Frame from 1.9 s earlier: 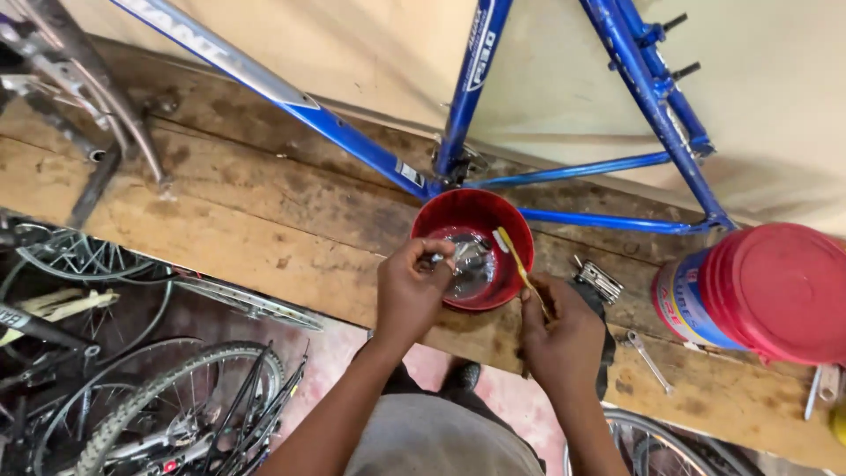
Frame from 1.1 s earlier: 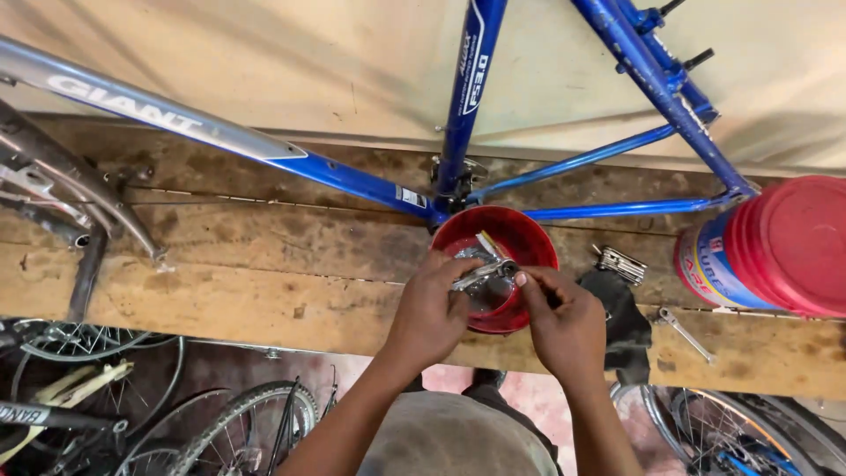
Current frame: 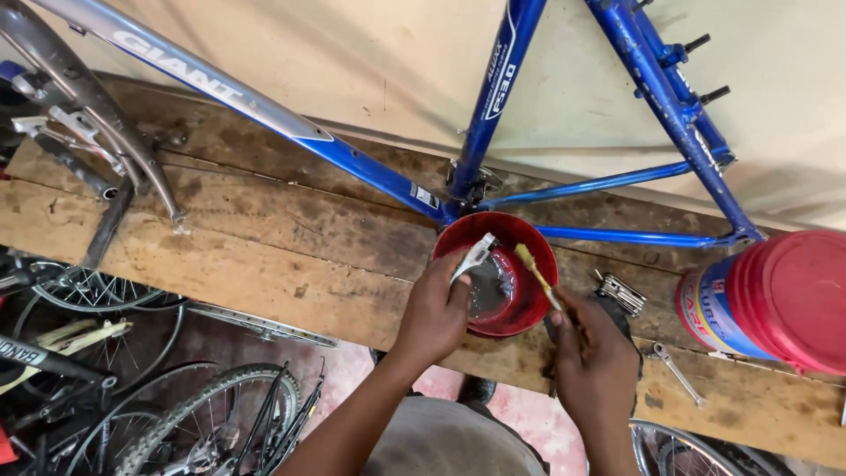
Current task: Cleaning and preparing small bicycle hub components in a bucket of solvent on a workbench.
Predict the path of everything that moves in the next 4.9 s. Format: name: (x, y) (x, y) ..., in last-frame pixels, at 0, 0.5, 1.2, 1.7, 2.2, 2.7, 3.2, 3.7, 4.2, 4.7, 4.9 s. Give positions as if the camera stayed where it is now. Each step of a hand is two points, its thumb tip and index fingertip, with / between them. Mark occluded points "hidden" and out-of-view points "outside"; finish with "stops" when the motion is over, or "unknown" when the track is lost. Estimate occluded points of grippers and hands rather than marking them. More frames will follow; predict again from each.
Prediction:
yellow toothbrush: (538, 275) (513, 278) (502, 282) (491, 280) (489, 284) (490, 288) (509, 272) (505, 269) (526, 252) (534, 253) (514, 264)
silver brake arm: (472, 258) (491, 264) (489, 265) (492, 259) (489, 258) (494, 261) (494, 259) (488, 258) (496, 263) (488, 262) (486, 265)
left hand: (464, 272)/(478, 249) (479, 275)/(492, 254) (475, 270)/(486, 260) (474, 267)/(491, 250) (477, 276)/(486, 248) (474, 281)/(483, 236) (470, 290)/(494, 243) (466, 284)/(484, 239) (481, 268)/(490, 262) (481, 272)/(491, 278) (480, 269)/(488, 280)
right hand: (560, 315)/(559, 290) (531, 325)/(524, 291) (529, 335)/(519, 298) (522, 336)/(509, 302) (519, 335)/(506, 303) (517, 337)/(502, 306) (534, 325)/(527, 292) (528, 318)/(522, 287) (540, 299)/(541, 271) (549, 297)/(550, 269) (536, 316)/(532, 282)

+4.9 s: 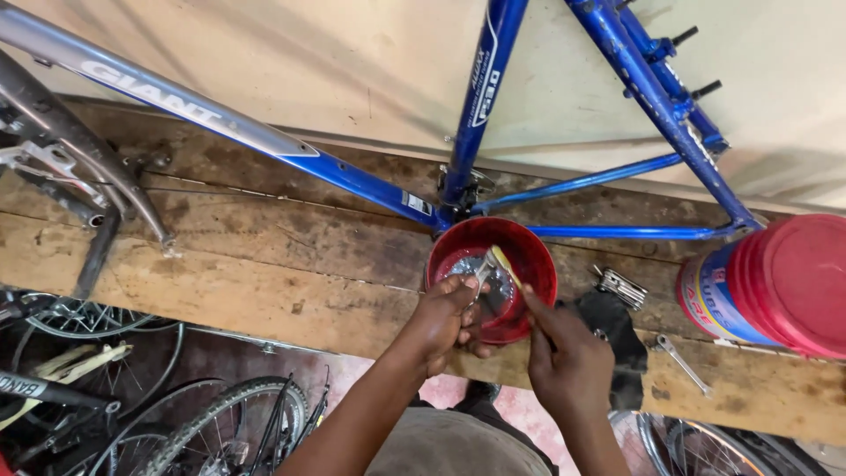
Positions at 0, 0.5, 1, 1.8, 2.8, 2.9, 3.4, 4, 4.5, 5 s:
yellow toothbrush: (510, 271) (507, 276) (521, 270) (501, 261) (507, 273) (513, 273) (513, 287) (502, 289) stops
left hand: (476, 277)/(486, 288) (470, 282)/(492, 286) (469, 279)/(492, 282) (469, 275)/(490, 281) (465, 273)/(490, 278) (475, 280)/(498, 285) (467, 285)/(493, 288) (466, 290)/(472, 268) stops
right hand: (536, 323)/(529, 289) (534, 332)/(522, 297) (539, 318)/(535, 288) (525, 316)/(513, 275) (521, 323)/(520, 292) (526, 313)/(525, 283) (530, 328)/(530, 293) (539, 337)/(523, 304) (531, 337)/(518, 307) (531, 342)/(515, 309)

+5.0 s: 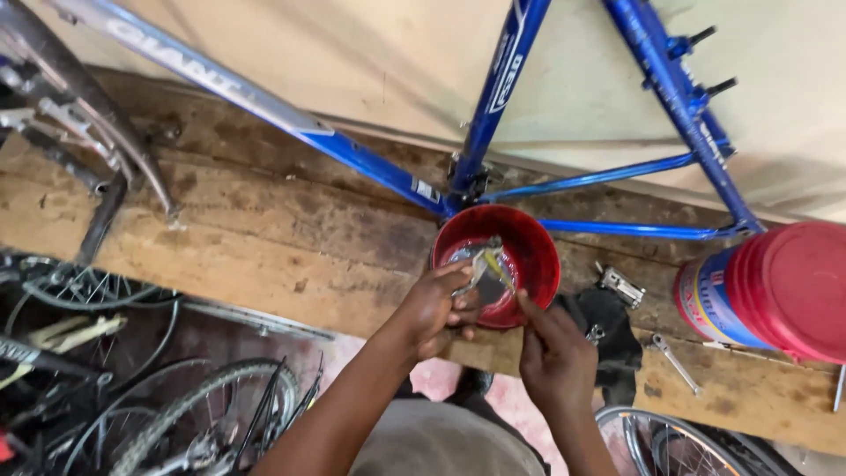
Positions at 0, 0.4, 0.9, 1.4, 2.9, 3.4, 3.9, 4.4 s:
yellow toothbrush: (504, 276) (491, 284) (514, 267) hidden (521, 276) (511, 278) (503, 270) (502, 279)
silver brake arm: (477, 262) (479, 259) (476, 255) (499, 299) (492, 281) (481, 274) (486, 276) (482, 266)
small red solvent bucket: (496, 266) (496, 266) (496, 266) (513, 301) (484, 281) stops
left hand: (470, 274)/(474, 256) (468, 271)/(474, 253) (466, 271)/(473, 240) (484, 312)/(494, 293) (480, 291)/(491, 272) (471, 284)/(485, 268) (479, 283)/(491, 265) (467, 278)/(481, 259)
right hand: (533, 327)/(521, 294) (514, 334)/(501, 307) (534, 310)/(529, 284) (531, 348)/(529, 334) (537, 331)/(530, 296) (526, 329)/(519, 302) (523, 316)/(513, 291) (519, 331)/(510, 302)

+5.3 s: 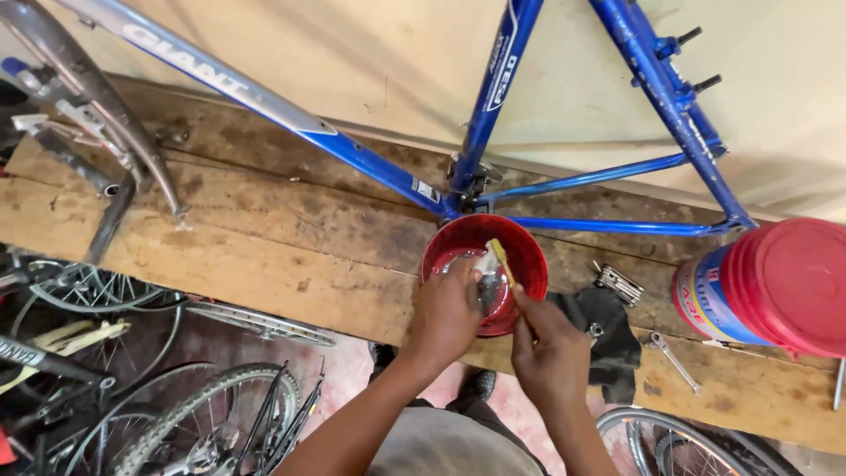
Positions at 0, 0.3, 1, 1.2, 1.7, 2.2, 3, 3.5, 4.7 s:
yellow toothbrush: (506, 267) (498, 276) (504, 269) (497, 283) (488, 278) stops
left hand: (470, 273)/(481, 255) (467, 282)/(479, 258) (467, 276)/(479, 261) (466, 275)/(474, 276) (471, 263)/(474, 273) (469, 261)/(473, 275) (475, 255)/(473, 274) (473, 259)/(475, 266) (470, 270)/(477, 243)
right hand: (522, 312)/(514, 290) (516, 327)/(505, 300) (521, 316)/(512, 296) (516, 327)/(503, 304) (510, 328)/(501, 302) (510, 325)/(499, 304) (515, 318)/(504, 291) (510, 318)/(501, 298) (512, 320)/(502, 298)

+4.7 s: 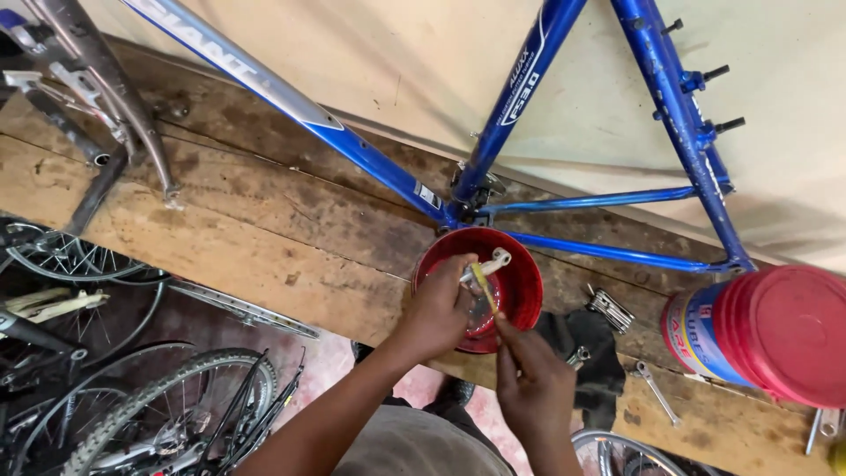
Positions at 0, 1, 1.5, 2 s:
yellow toothbrush: (486, 291) (519, 278) (508, 279) (501, 282)
right hand: (504, 342)/(496, 319) (527, 325)/(526, 305) (517, 327)/(515, 306) (512, 332)/(510, 306)

